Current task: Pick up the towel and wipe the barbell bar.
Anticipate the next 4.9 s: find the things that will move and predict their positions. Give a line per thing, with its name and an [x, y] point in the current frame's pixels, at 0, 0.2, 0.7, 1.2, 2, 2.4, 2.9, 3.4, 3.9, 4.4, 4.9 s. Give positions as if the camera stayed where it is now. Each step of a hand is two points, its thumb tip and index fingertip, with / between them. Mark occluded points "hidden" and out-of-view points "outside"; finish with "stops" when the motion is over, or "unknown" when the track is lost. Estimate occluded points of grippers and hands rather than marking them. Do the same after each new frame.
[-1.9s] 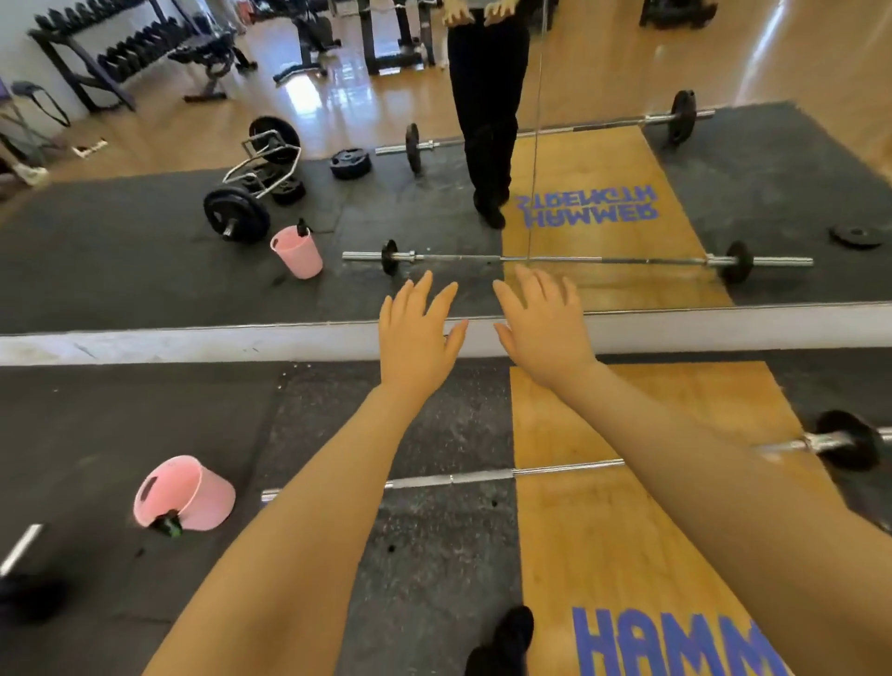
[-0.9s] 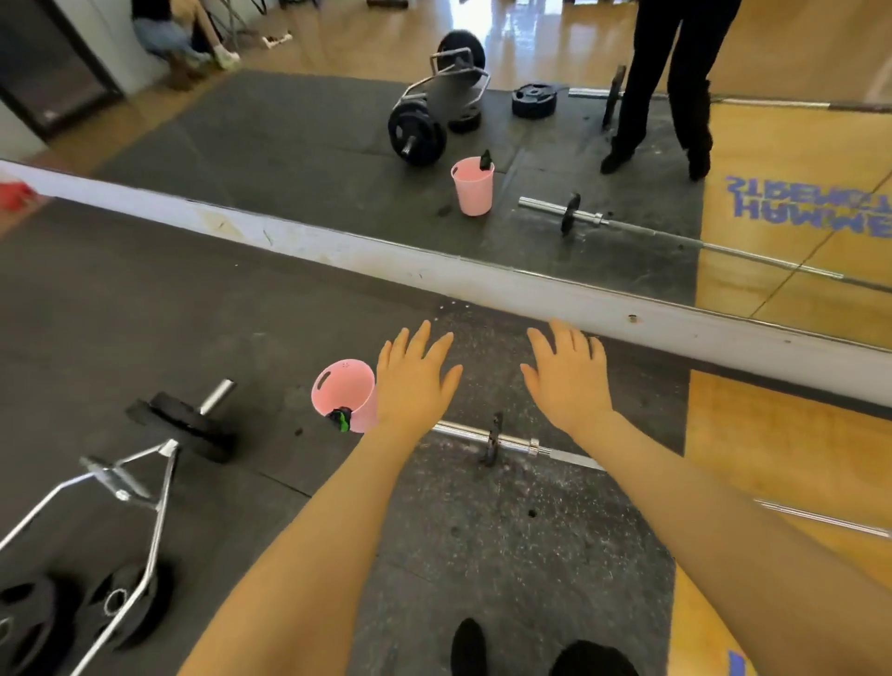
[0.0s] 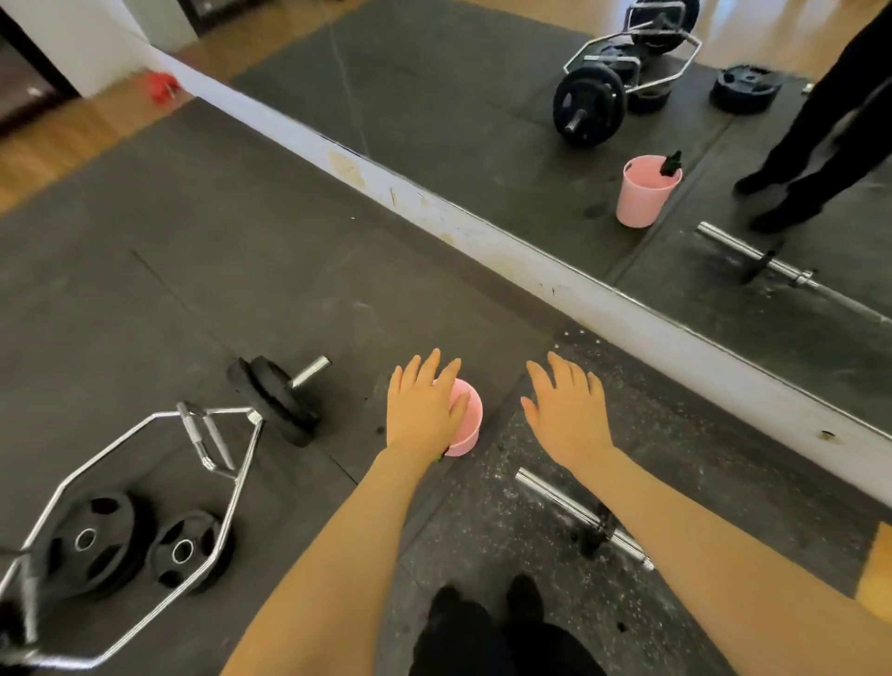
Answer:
black and green towel: [440, 449] [440, 449] [440, 449] [440, 449] [444, 454] [481, 460] [530, 479] [548, 491] [551, 497] [531, 485] [554, 499]
left hand: [460, 391]/[451, 357] [451, 379]/[444, 349] [432, 411]/[432, 392] [443, 443]/[443, 425] [455, 447]/[450, 436] [492, 452]/[491, 436] [546, 479]/[548, 466] [546, 496]/[549, 483] [547, 497]/[555, 486] [530, 482]/[535, 469] [554, 494]/[556, 485]
right hand: [527, 397]/[535, 361] [517, 392]/[529, 360] [516, 430]/[531, 406] [502, 449]/[511, 432] [522, 459]/[531, 442] [545, 487]/[556, 471] [558, 499]/[568, 487] [564, 503]/[571, 492] stops

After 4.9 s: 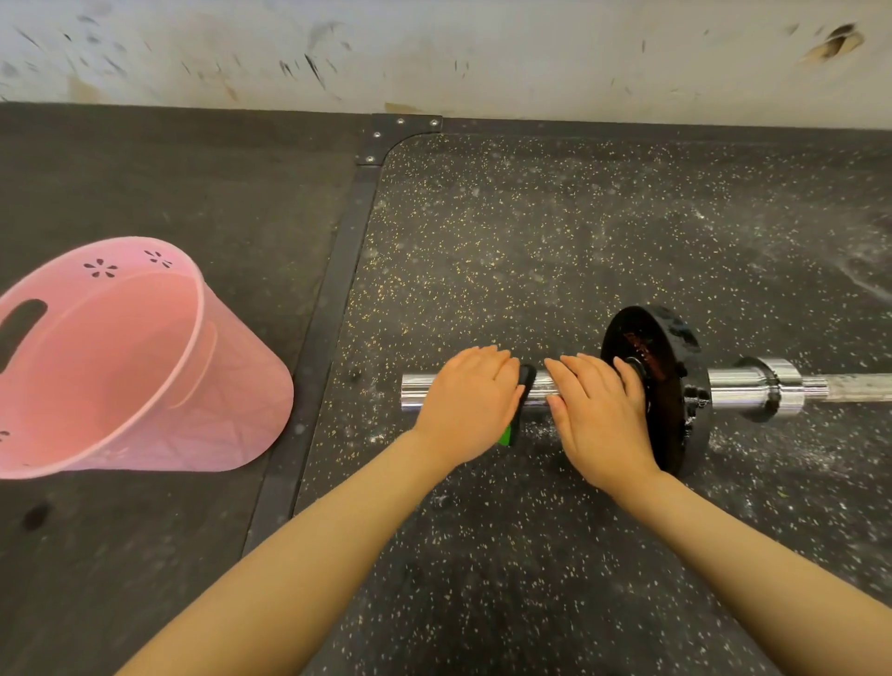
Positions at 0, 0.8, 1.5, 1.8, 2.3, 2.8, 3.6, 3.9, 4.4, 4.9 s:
black and green towel: [517, 400] [453, 398] [464, 404] [454, 417] [496, 464] [440, 480] [532, 512] [470, 519] [522, 535] [479, 528]
chrome barbell with small black plates: [665, 389] [664, 390] [666, 390] [666, 402] [690, 452] [681, 459] [698, 508] [696, 510] stops
left hand: [513, 385]/[506, 367] [449, 409]/[448, 372] [463, 392]/[457, 369] [451, 407]/[444, 381] [500, 453]/[491, 431] [441, 470]/[435, 437] [538, 511]/[523, 494] [467, 545]/[458, 491] [528, 522]/[500, 510] [479, 549]/[472, 497]
right hand: [556, 393]/[555, 370] [556, 394]/[553, 370] [556, 395]/[554, 370] [557, 408]/[555, 381] [558, 448]/[568, 409] [560, 467]/[565, 436] [582, 515]/[577, 473] [580, 519]/[577, 478] [581, 530]/[577, 487] [579, 534]/[570, 486]

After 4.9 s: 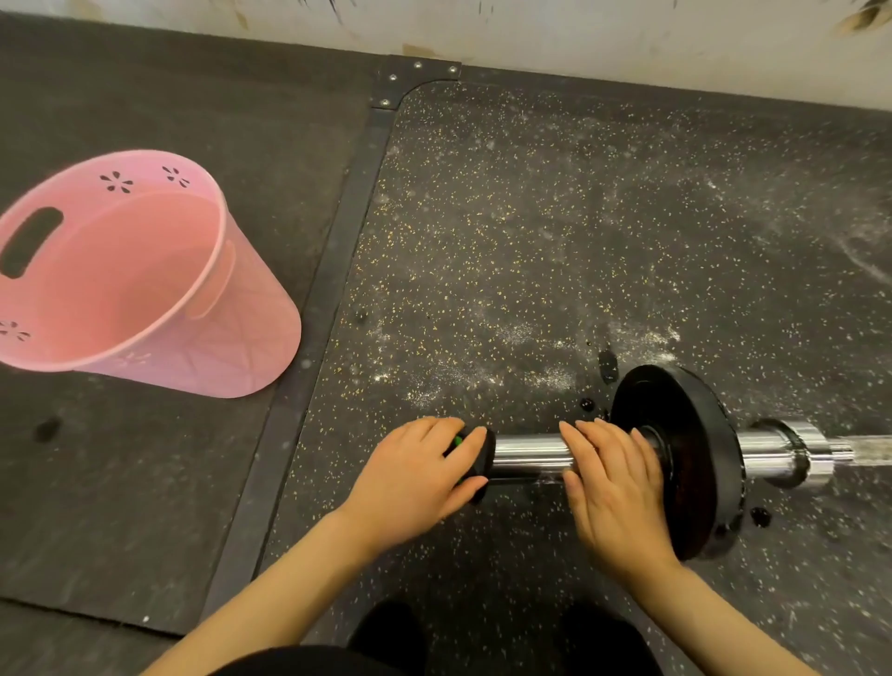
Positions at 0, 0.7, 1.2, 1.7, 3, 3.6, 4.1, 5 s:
black and green towel: [478, 457] [455, 320] [483, 284] [484, 255] [518, 220] [515, 229] [569, 235] [594, 242]
chrome barbell with small black plates: [680, 454] [668, 327] [657, 300] [650, 264] [642, 229] [656, 219] [724, 225] [724, 230]
left hand: [477, 475]/[472, 431] [447, 319]/[444, 299] [476, 277]/[477, 256] [474, 250]/[476, 233] [511, 235]/[516, 199] [502, 246]/[510, 207] [562, 246]/[563, 214] [594, 233]/[586, 220]
right hand: [571, 467]/[565, 427] [555, 303]/[556, 274] [549, 290]/[570, 270] [550, 247]/[563, 233] [551, 238]/[566, 204] [558, 239]/[571, 208] [639, 220]/[664, 179] [635, 230]/[664, 186]

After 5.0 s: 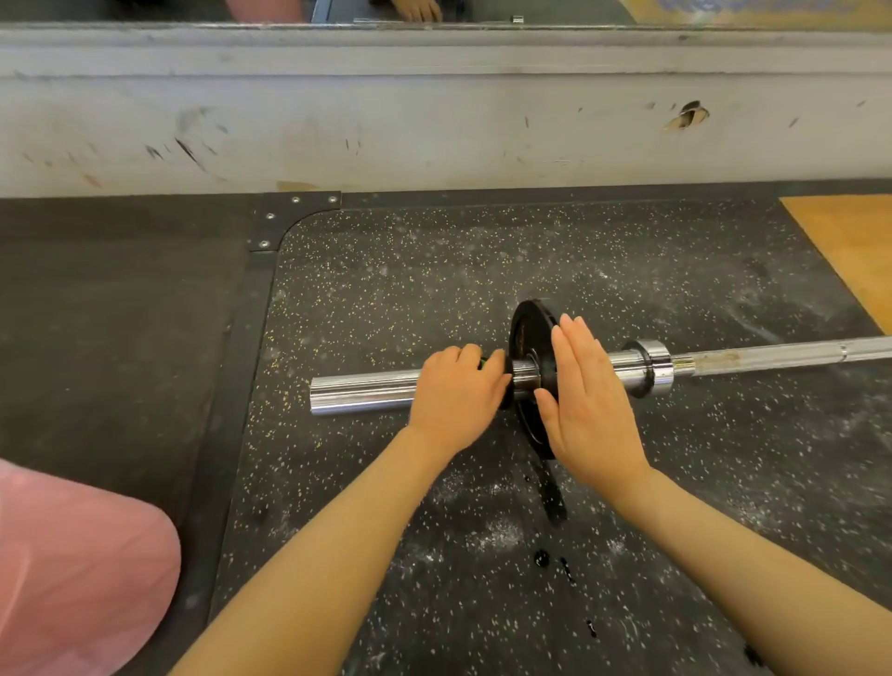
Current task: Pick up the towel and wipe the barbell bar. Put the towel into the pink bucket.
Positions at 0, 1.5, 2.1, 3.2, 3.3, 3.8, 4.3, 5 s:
black and green towel: [505, 379] [550, 498] [464, 522] [484, 600] [493, 624] [525, 625] [555, 620] [591, 618]
chrome barbell with small black plates: [627, 369] [707, 510] [697, 516] [739, 591] [753, 610] [749, 631] [748, 630] [765, 644]
left hand: [501, 372]/[491, 355] [556, 502]/[546, 466] [459, 524]/[451, 489] [478, 609]/[468, 567] [487, 630]/[473, 583] [516, 618]/[503, 585] [553, 617]/[539, 579] [597, 616]/[578, 573]
right hand: [540, 378]/[557, 325] [595, 510]/[601, 437] [597, 514]/[598, 441] outside/[652, 579] outside/[663, 583] [631, 644]/[622, 547] [631, 639]/[623, 550] outside/[629, 572]

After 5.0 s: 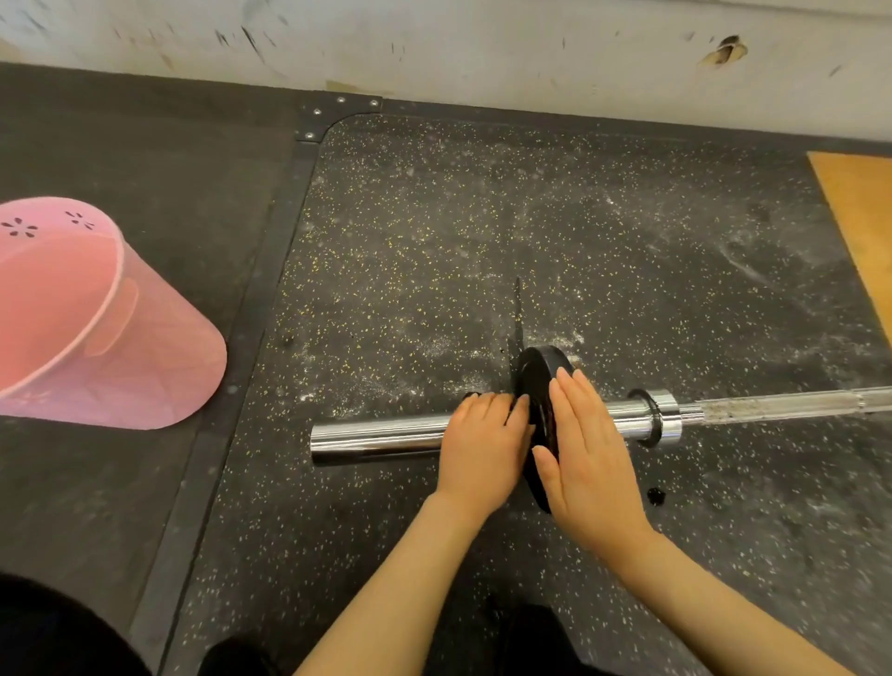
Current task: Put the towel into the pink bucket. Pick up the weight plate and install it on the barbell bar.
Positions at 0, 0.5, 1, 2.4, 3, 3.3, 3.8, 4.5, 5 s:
black and green towel: [523, 425] [517, 415] [470, 431] [453, 519] [530, 512] [576, 518] [607, 480] [613, 481] [604, 448]
chrome barbell with small black plates: [630, 420] [664, 396] [638, 419] [665, 507] [654, 493] [668, 481] [680, 477] [687, 465] [689, 459]
left hand: [526, 422]/[521, 398] [513, 419]/[511, 389] [465, 435]/[464, 402] [447, 512]/[440, 491] [522, 497]/[515, 468] [564, 505]/[545, 459] [614, 499]/[595, 454] [621, 500]/[586, 448] [608, 436]/[571, 395]
right hand: [535, 431]/[551, 378] [550, 365]/[560, 318] [525, 390]/[541, 343] [572, 536]/[574, 467] [658, 506]/[652, 449] [639, 510]/[628, 463] [638, 509]/[625, 462] [629, 494]/[620, 443] [635, 464]/[638, 414]

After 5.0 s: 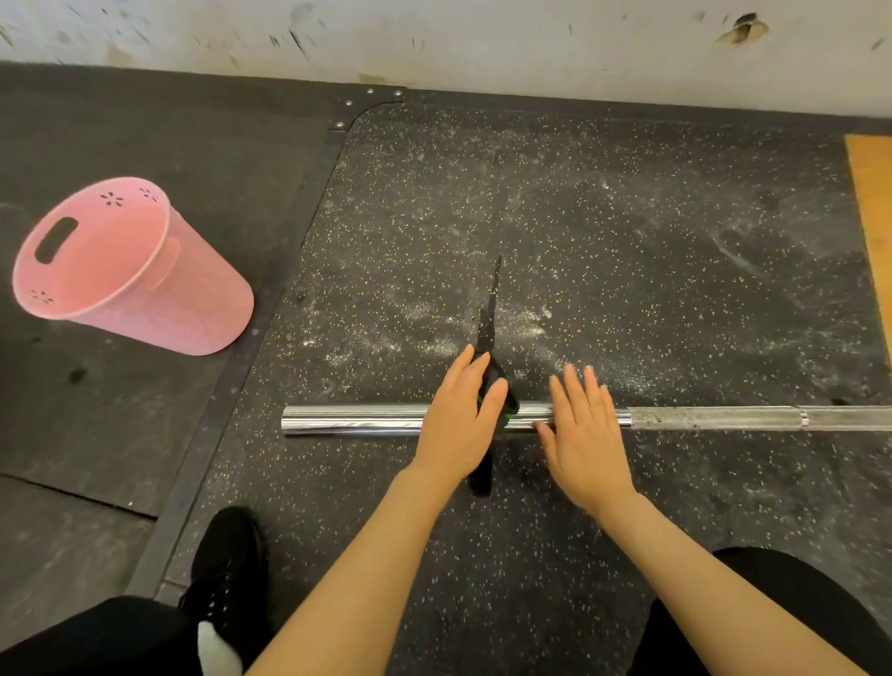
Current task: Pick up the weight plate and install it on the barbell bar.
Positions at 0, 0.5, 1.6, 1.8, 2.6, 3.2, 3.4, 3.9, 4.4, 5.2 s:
black and green towel: [502, 393] [501, 391] [494, 383] [494, 404] [498, 442] [496, 443] [497, 420] [459, 401] [437, 398] [486, 303]
chrome barbell with small black plates: [592, 417] [589, 424] [586, 429] [585, 437] [594, 477] [588, 471] [588, 465] [588, 443] [580, 378] [577, 320]
left hand: [500, 381]/[486, 350] [501, 377]/[490, 350] [510, 383]/[484, 351] [511, 414]/[478, 368] [509, 443]/[483, 401] [509, 455]/[479, 406] [499, 419]/[481, 385] [454, 392]/[441, 364] [424, 392]/[413, 362] [478, 291]/[468, 259]
right hand: [543, 416]/[559, 376] [552, 414]/[576, 381] [550, 422]/[576, 392] [552, 423]/[575, 408] [553, 468]/[576, 442] [554, 457]/[577, 434] [557, 458]/[577, 424] [555, 443]/[577, 405] [548, 345]/[574, 310] [538, 331]/[564, 292]

